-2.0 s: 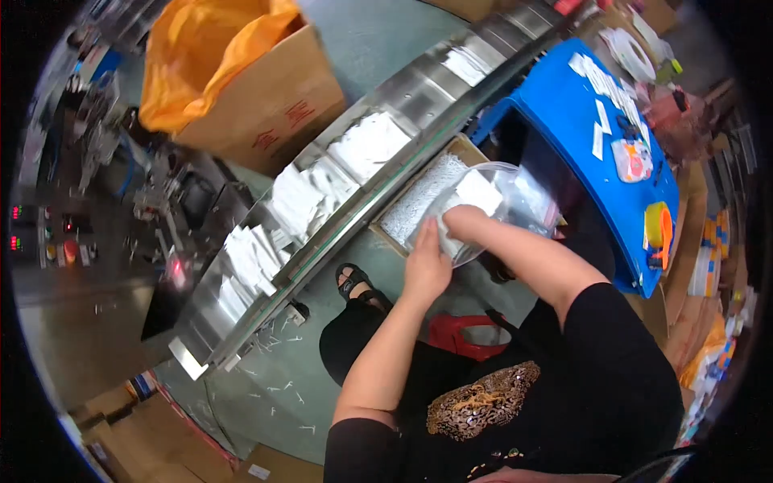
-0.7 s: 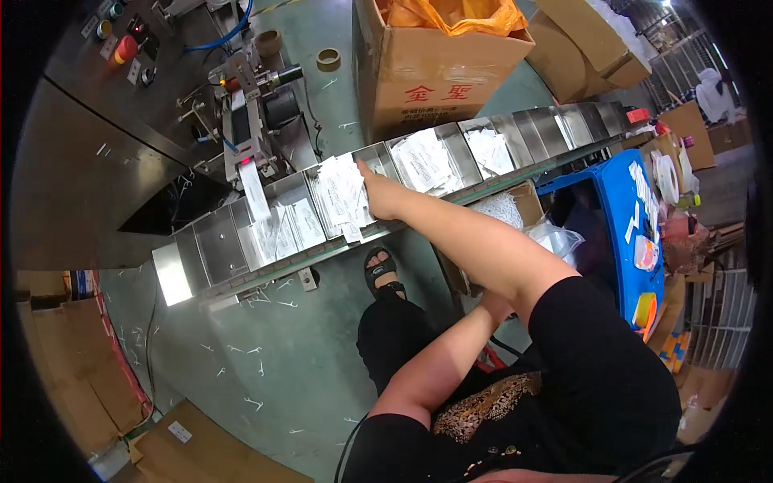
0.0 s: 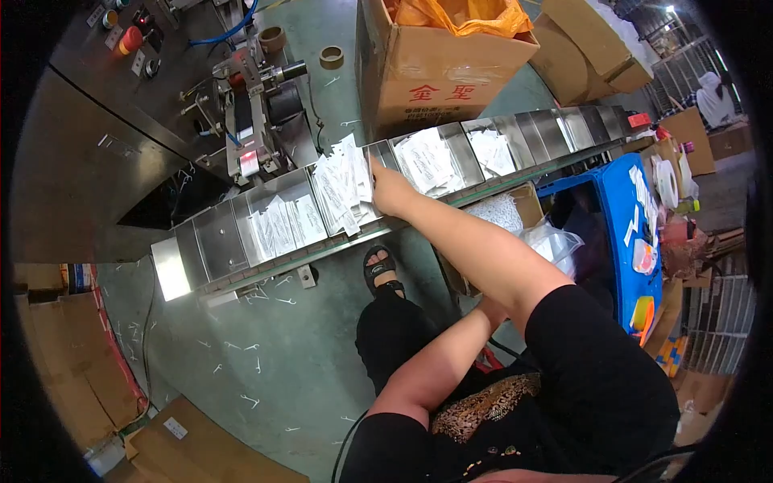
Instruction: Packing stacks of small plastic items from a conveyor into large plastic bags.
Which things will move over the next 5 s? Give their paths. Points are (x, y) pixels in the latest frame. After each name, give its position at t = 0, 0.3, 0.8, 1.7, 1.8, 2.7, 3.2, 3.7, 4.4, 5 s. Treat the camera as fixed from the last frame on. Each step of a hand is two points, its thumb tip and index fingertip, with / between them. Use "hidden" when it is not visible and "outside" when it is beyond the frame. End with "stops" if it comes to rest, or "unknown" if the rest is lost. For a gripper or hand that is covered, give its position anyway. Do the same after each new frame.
clear plastic bag: (543, 251) (542, 252) (541, 246) (547, 248) (544, 245) (518, 243) stops
stack of white packets: (344, 184) (343, 187) (333, 194) (360, 170) (361, 172) (516, 297) (526, 351) (533, 350) (508, 361) (480, 398)
left hand: (527, 283)/(528, 259) (526, 278)/(528, 256) (525, 276)/(534, 261) (528, 274)/(529, 253) (527, 272)/(527, 249) (504, 296)/(465, 250) (514, 360)/(487, 316) (488, 362)/(487, 355) (460, 358)/(462, 357) (471, 412)/(452, 361)
right hand: (371, 186)/(367, 152) (376, 195)/(363, 157) (330, 171)/(361, 153) (360, 185)/(385, 135) (362, 182)/(388, 132) (512, 317)/(509, 253) (510, 368)/(509, 311) (541, 355)/(519, 324) (506, 387)/(526, 305) (463, 406)/(505, 367)

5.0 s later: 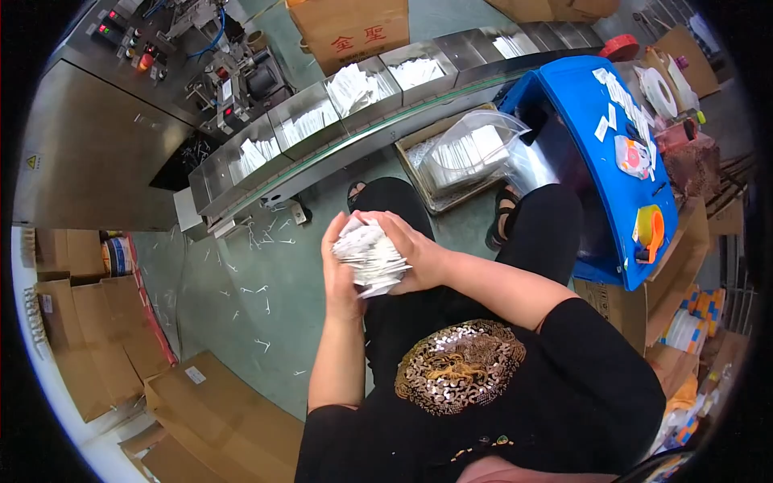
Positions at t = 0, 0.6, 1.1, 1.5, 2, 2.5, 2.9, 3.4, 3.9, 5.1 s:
stack of white packets: (371, 255) (378, 268) (386, 283) (385, 281) (379, 263) (383, 274) (382, 280) (402, 321) (390, 294) (388, 298)
left hand: (346, 257)/(343, 217) (384, 291)/(348, 234) (387, 288)/(360, 250) (371, 274)/(359, 247) (355, 267)/(356, 231) (400, 282)/(358, 241) (375, 273)/(357, 248) (382, 323)/(381, 292) (353, 291)/(371, 260) (347, 285)/(363, 256)
right hand: (384, 287)/(380, 213) (386, 308)/(379, 244) (397, 320)/(382, 256) (396, 318)/(380, 260) (387, 294)/(380, 238) (397, 326)/(387, 253) (400, 340)/(381, 268) (450, 368)/(399, 316) (402, 318)/(384, 266) (403, 317)/(370, 267)

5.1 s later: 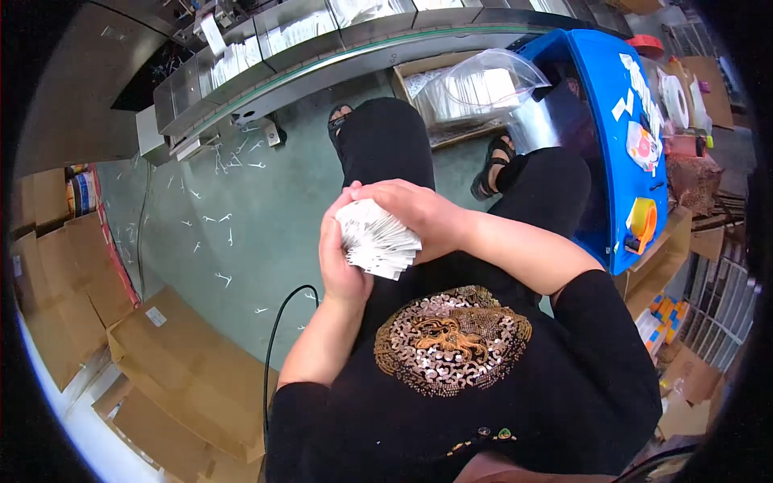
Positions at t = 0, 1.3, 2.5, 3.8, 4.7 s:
stack of white packets: (377, 238) (536, 65) hidden hidden hidden
stack of white packets: (365, 8) (365, 8) (365, 8) outside (407, 74)
left hand: (328, 217)/(351, 184) (452, 88)/(444, 67) (462, 100)/(460, 70) (464, 94)/(466, 61) (391, 75)/(396, 65)
right hand: (390, 262)/(362, 198) (524, 75)/(543, 46) (447, 16)/(448, 22) outside (415, 84)/(416, 40)

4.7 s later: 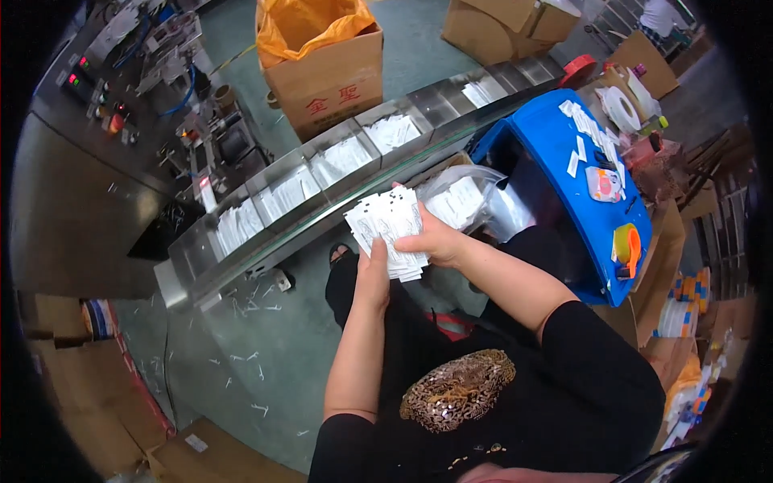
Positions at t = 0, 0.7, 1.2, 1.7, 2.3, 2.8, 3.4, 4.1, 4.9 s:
clear plastic bag: (461, 200) (461, 200) (461, 200) (461, 200) (461, 200) (447, 207) (463, 207) (450, 204) (436, 205)
stack of white packets: (389, 229) (374, 328) (380, 340) (379, 335) (396, 320) (465, 171) (473, 200) hidden hidden
left hand: (378, 237)/(378, 220) (354, 333)/(330, 295) (360, 335)/(352, 308) (348, 328)/(352, 303) (356, 317)/(373, 282) (441, 218)/(440, 202) (444, 226)/(438, 194) stops
right hand: (398, 246)/(388, 197) (389, 353)/(380, 295) (391, 369)/(378, 325) (390, 357)/(373, 306) (401, 341)/(388, 284) (458, 187)/(474, 155) (455, 205)/(480, 178) (411, 130)/(418, 121) (385, 144)/(388, 129)

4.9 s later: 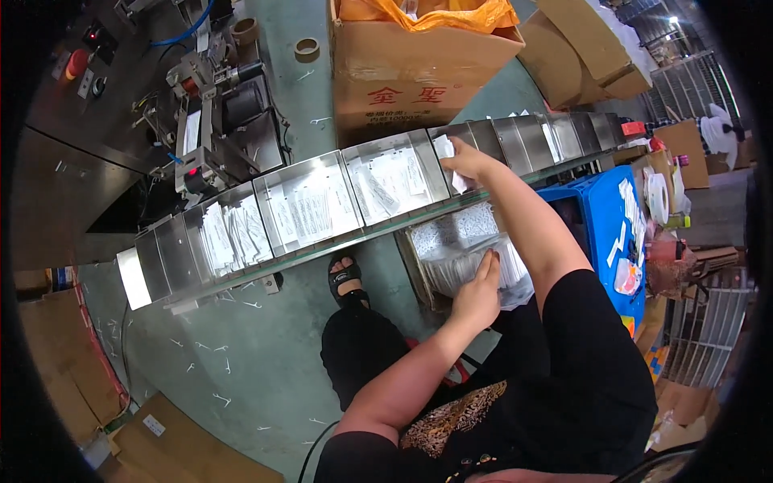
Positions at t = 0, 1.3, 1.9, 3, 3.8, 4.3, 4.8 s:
clear plastic bag: (483, 268) (503, 269) (536, 328) (536, 328) (500, 270) (486, 280) (482, 275)
stack of white packets: (453, 163) (509, 192) (409, 393) (483, 323) (510, 257) hidden hidden
left hand: (489, 293)/(492, 254) (477, 250)/(471, 226) (393, 414)/(376, 345) (440, 362)/(448, 329) (483, 286)/(480, 258) (485, 293)/(483, 261) (506, 293)/(501, 281)
right hand: (436, 163)/(440, 142) (509, 180)/(506, 158) (400, 410)/(421, 362) (466, 332)/(501, 288) (481, 265)/(496, 234) (458, 206)/(459, 184) (372, 183)/(409, 143)

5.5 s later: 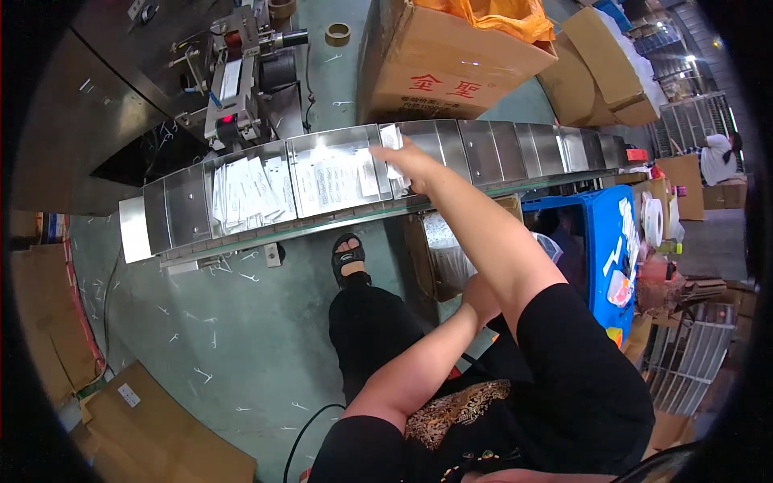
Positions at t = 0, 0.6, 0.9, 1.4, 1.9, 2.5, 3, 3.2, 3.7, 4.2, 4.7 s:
clear plastic bag: (495, 260) (507, 260) (519, 261) (499, 263) (511, 253) (515, 254) (483, 262) (508, 261) (532, 252) (528, 247) (524, 250)
thin stack of white packets: (395, 158) (529, 253) (519, 241) hidden hidden hidden hidden hidden hidden hidden hidden
stack of white packets: (336, 176) (336, 176) (336, 176) (336, 176) (320, 189) (315, 181) (452, 191) (530, 243) (508, 247) (516, 249) hidden
left hand: (518, 283)/(514, 271) (495, 272)/(492, 235) (492, 281)/(492, 245) (499, 281)/(502, 248) (508, 272)/(493, 243) (507, 282)/(496, 250) (496, 281)/(493, 248) (493, 275)/(488, 238) (485, 275)/(485, 237) (481, 283)/(483, 245) (488, 293)/(489, 260)
right hand: (374, 151)/(386, 141) (523, 253)/(527, 227) (505, 247)/(534, 218) (518, 221)/(523, 201) (322, 183)/(350, 146) (299, 160)/(314, 152) (449, 194)/(443, 153) (524, 247)/(521, 214) (489, 250)/(502, 224) (561, 218)/(565, 207) (551, 157)/(562, 155)

